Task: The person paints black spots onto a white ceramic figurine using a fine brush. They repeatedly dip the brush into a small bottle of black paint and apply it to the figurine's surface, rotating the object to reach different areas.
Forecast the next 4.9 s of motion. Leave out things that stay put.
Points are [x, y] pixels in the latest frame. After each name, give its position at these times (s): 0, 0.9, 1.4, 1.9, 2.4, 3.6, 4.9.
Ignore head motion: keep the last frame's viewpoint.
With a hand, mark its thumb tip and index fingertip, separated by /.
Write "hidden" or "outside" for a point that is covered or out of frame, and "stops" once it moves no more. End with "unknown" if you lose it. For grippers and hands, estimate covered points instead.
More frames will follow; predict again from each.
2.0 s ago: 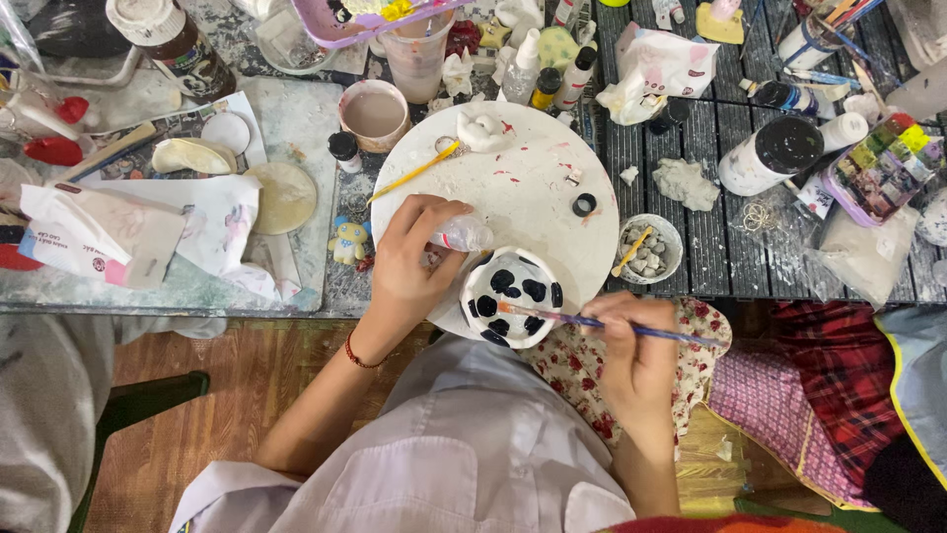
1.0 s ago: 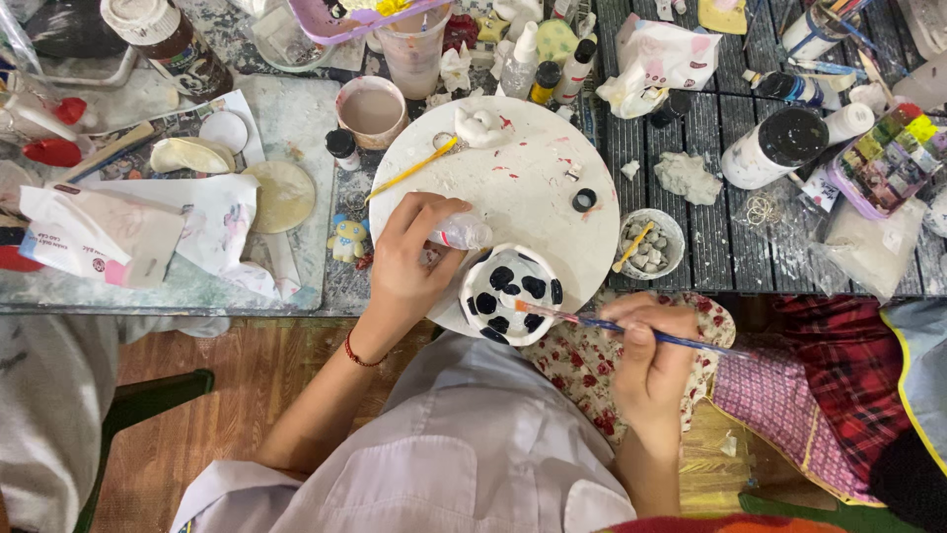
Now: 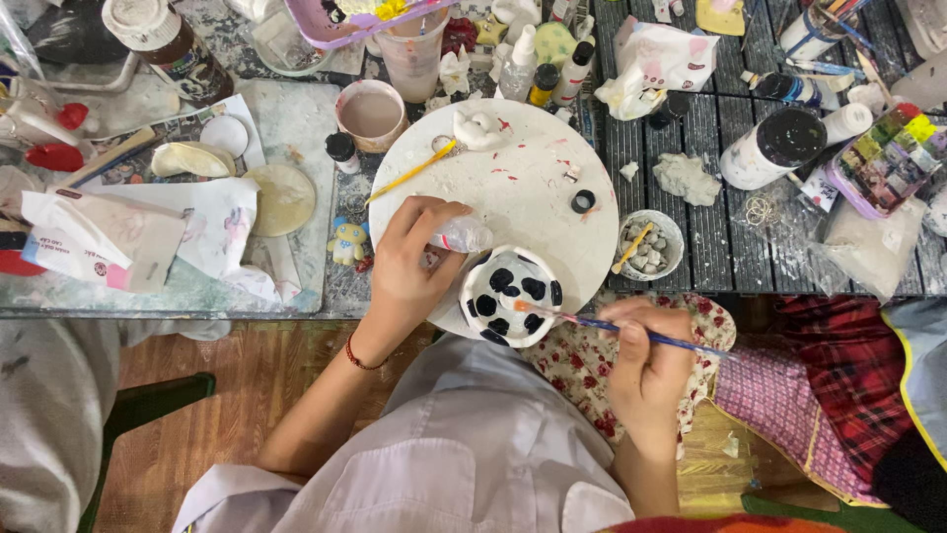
blue-handled paintbrush: [624, 330] [640, 371] [584, 364] [622, 351] [607, 357] [701, 372] [597, 406]
right hand: [628, 325]/[630, 323] [644, 368]/[638, 358] [580, 359]/[578, 354] [627, 349]/[633, 341] [598, 347]/[602, 350] [761, 371]/[743, 376] [594, 412]/[595, 389]

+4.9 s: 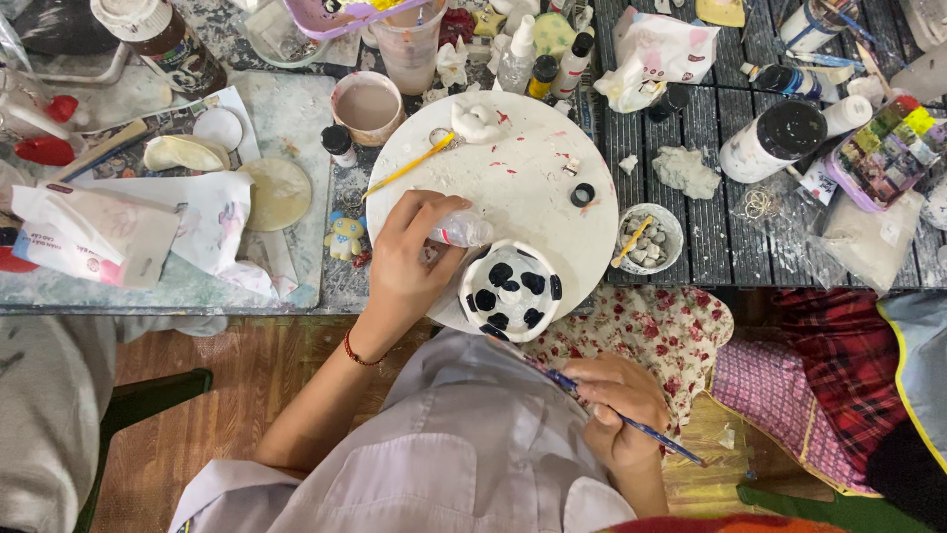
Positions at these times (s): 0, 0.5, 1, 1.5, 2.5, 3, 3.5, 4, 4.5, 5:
blue-handled paintbrush: [599, 403] [661, 356] [674, 351] [662, 325] [619, 343] [603, 359] [670, 341] [566, 261] [543, 218] [627, 287]
small clear bottle with red label: [460, 230] [462, 230] [460, 230] [460, 231] [439, 207] [436, 206] [443, 212] [445, 213] [445, 216] [443, 208]
white ceramic dish with black spots: [511, 290] [511, 290] [511, 290] [511, 294] [483, 290] stops
left hand: [461, 241]/[462, 205] [463, 242]/[464, 205] [463, 242]/[464, 205] [462, 241]/[465, 206] [447, 225]/[455, 191] [441, 223]/[453, 188] [442, 227]/[462, 186] stops
right hand: [597, 408]/[597, 385] [711, 362]/[684, 354] [698, 343]/[685, 341] [675, 317]/[661, 317] [645, 328]/[625, 327] [631, 343]/[623, 340] [707, 342]/[704, 335] [566, 253]/[579, 254] [550, 199]/[558, 222] [667, 274]/[652, 289]

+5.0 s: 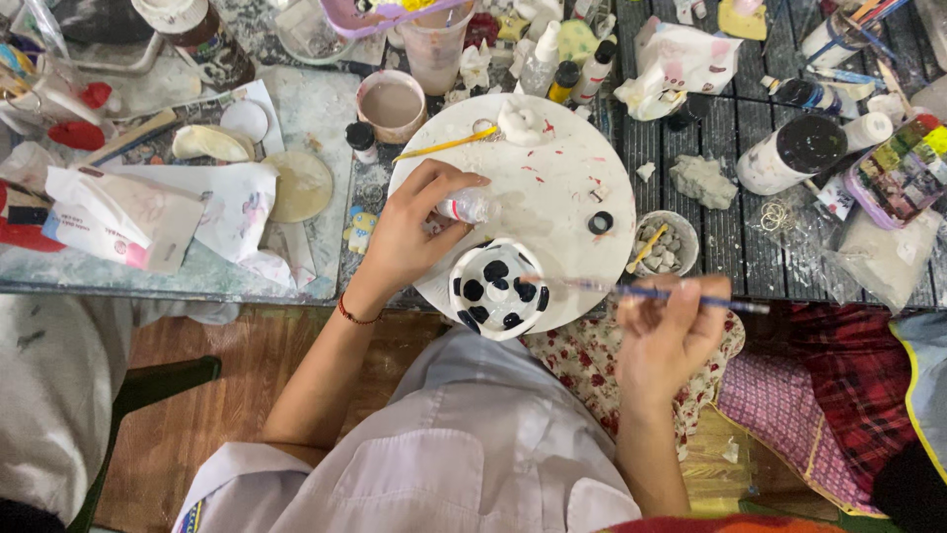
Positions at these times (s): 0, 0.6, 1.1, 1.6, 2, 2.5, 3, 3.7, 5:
blue-handled paintbrush: [644, 293] [637, 333] [635, 332] [614, 337] [613, 339] [594, 335] [607, 353] [605, 309] [579, 294]
small clear bottle with red label: [463, 207] [463, 204] [467, 203] [468, 202] [463, 197] [464, 195] [461, 191] [450, 183] [437, 169]
white ceramic dish with black spots: [499, 289] [499, 289] [499, 289] [499, 289] [499, 289] [499, 289] [468, 287] stops
left hand: [463, 227]/[482, 184] [462, 226]/[482, 181] [463, 225]/[481, 181] [463, 223]/[482, 179] [459, 219]/[477, 177] [456, 218]/[480, 176] [459, 215]/[483, 175] [451, 204]/[470, 164] [454, 188]/[454, 148]
right hand: [684, 282]/[668, 297] [650, 326]/[659, 322] [656, 327]/[659, 323] [633, 335]/[632, 332] [631, 338]/[632, 332] [610, 336]/[611, 329] [632, 338]/[634, 337] [633, 285]/[633, 294] [619, 280]/[608, 281]

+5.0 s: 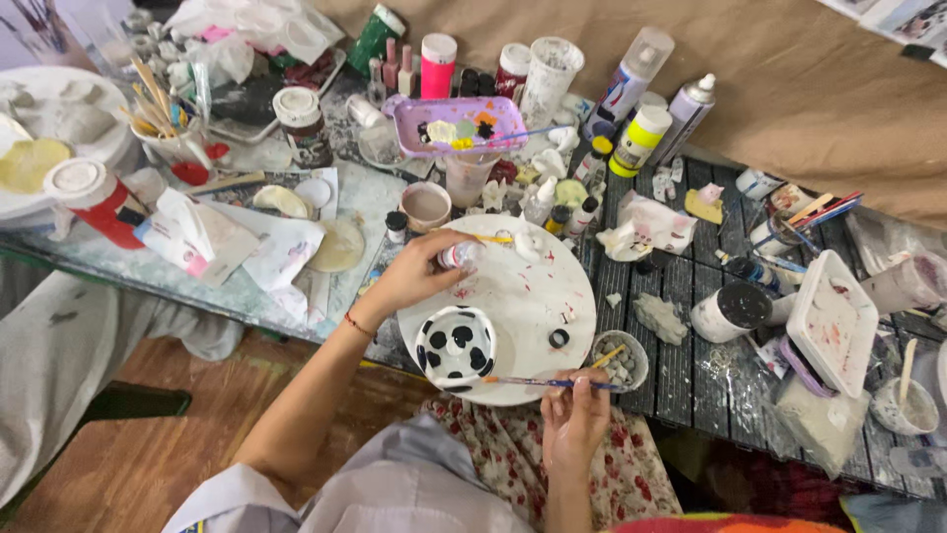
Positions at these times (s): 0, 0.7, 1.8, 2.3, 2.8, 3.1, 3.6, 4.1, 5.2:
blue-handled paintbrush: [550, 382] [552, 380] [543, 405] [555, 405] [572, 401] [614, 411] [609, 424] [614, 428] [613, 364]
small clear bottle with red label: [457, 256] [456, 257] [462, 247] [463, 248] [459, 246] [470, 268] [494, 314] [501, 319] [489, 308]
left hand: [466, 273]/[474, 245] [467, 275]/[473, 246] [471, 266]/[476, 235] [471, 264]/[477, 232] [467, 266]/[478, 235] [471, 279]/[486, 245] [478, 324]/[510, 291] [481, 332]/[516, 298] [472, 322]/[500, 283]
right hand: [585, 376]/[576, 376] [580, 377]/[576, 373] [561, 406]/[575, 401] [572, 403]/[580, 403] [588, 399]/[595, 402] [634, 418]/[633, 416] [627, 445]/[643, 437] [629, 438]/[640, 437] [648, 374]/[634, 375]

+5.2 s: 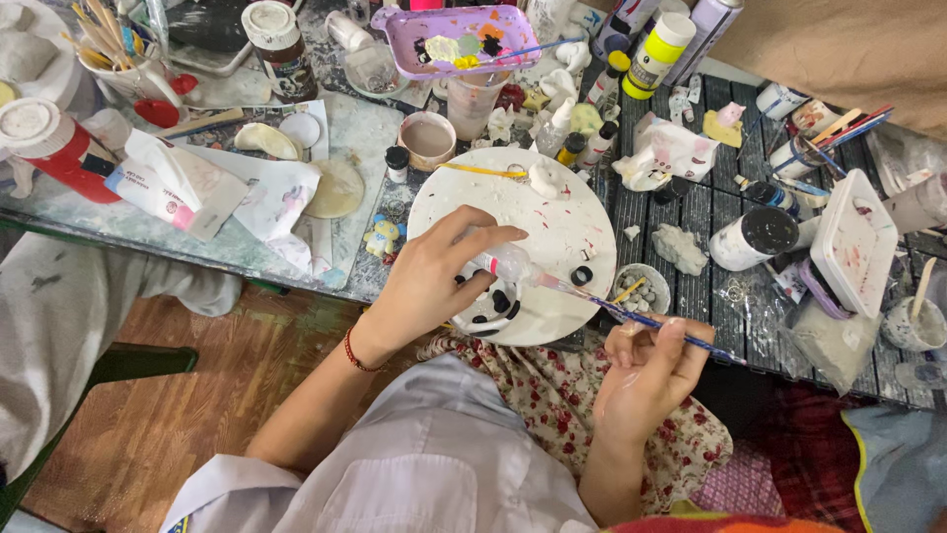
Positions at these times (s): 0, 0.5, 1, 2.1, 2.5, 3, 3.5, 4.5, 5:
blue-handled paintbrush: [641, 318] [597, 332] [574, 349] [578, 363] [588, 361] [592, 369] [595, 373] [586, 334] [577, 324]
small clear bottle with red label: [507, 264] [461, 228] [455, 217] [431, 204] [426, 206] [425, 208] [425, 207] [434, 174] [434, 165]
white ceramic dish with black spots: [488, 303] [488, 303] [488, 303] [474, 287] [476, 287] [476, 287] [476, 287] [458, 271] [455, 269]
left hand: [488, 279]/[520, 236] [467, 247]/[479, 210] [464, 233]/[468, 201] [455, 217]/[447, 188] [451, 216]/[440, 187] [448, 215]/[438, 188] [447, 214]/[437, 188] [456, 190]/[452, 161] [455, 182]/[452, 157]
right hand: [681, 328]/[663, 329] [625, 328]/[618, 331] [588, 346]/[593, 340] [580, 361]/[591, 357] [599, 361]/[610, 357] [597, 363]/[607, 362] [602, 375]/[616, 371] [606, 342]/[611, 339] [595, 331]/[593, 328]

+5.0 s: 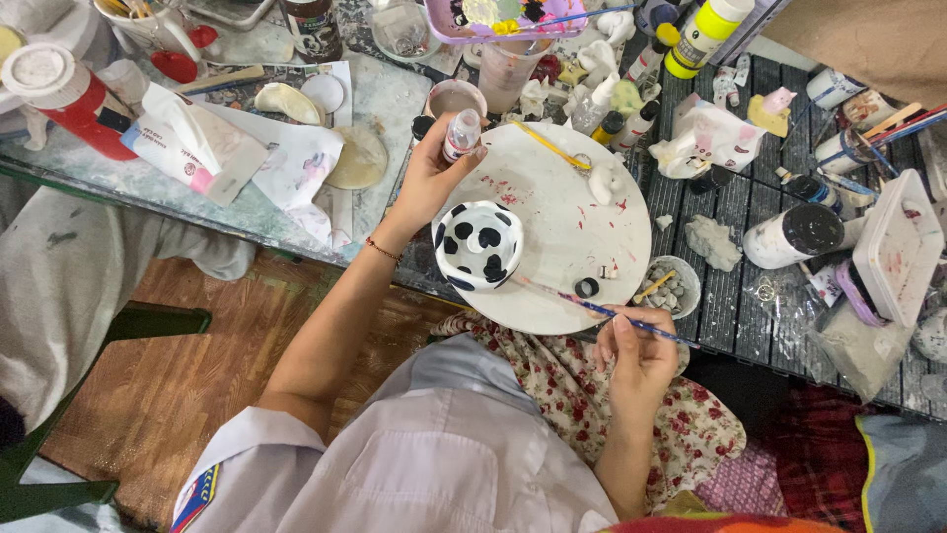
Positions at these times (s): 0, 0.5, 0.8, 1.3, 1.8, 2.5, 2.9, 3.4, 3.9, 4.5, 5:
blue-handled paintbrush: [604, 311] [596, 310] [594, 302] [614, 304] [596, 312] [594, 325] [593, 326] [582, 335] [600, 339] [574, 342] [597, 343]
small clear bottle with red label: [462, 135] [459, 138] [458, 140] [460, 139] [461, 138] [464, 140] [464, 140] [464, 140] [465, 140] [461, 137] [438, 124]
left hand: [483, 154]/[482, 127] [482, 157]/[480, 126] [483, 155]/[480, 125] [484, 156]/[484, 126] [482, 156]/[480, 125] [486, 159]/[484, 128] [487, 158]/[485, 127] [486, 158]/[484, 128] [486, 159]/[485, 127] [483, 156]/[481, 125] [461, 146]/[459, 110]
right hand: [622, 319]/[620, 315] [618, 310]/[613, 309] [608, 308]/[606, 301] [624, 306]/[619, 304] [607, 315]/[602, 317] [619, 327]/[616, 333] [617, 324]/[612, 333] [603, 329]/[600, 342] [620, 334]/[618, 346] [586, 339]/[594, 346] [618, 351]/[618, 352]

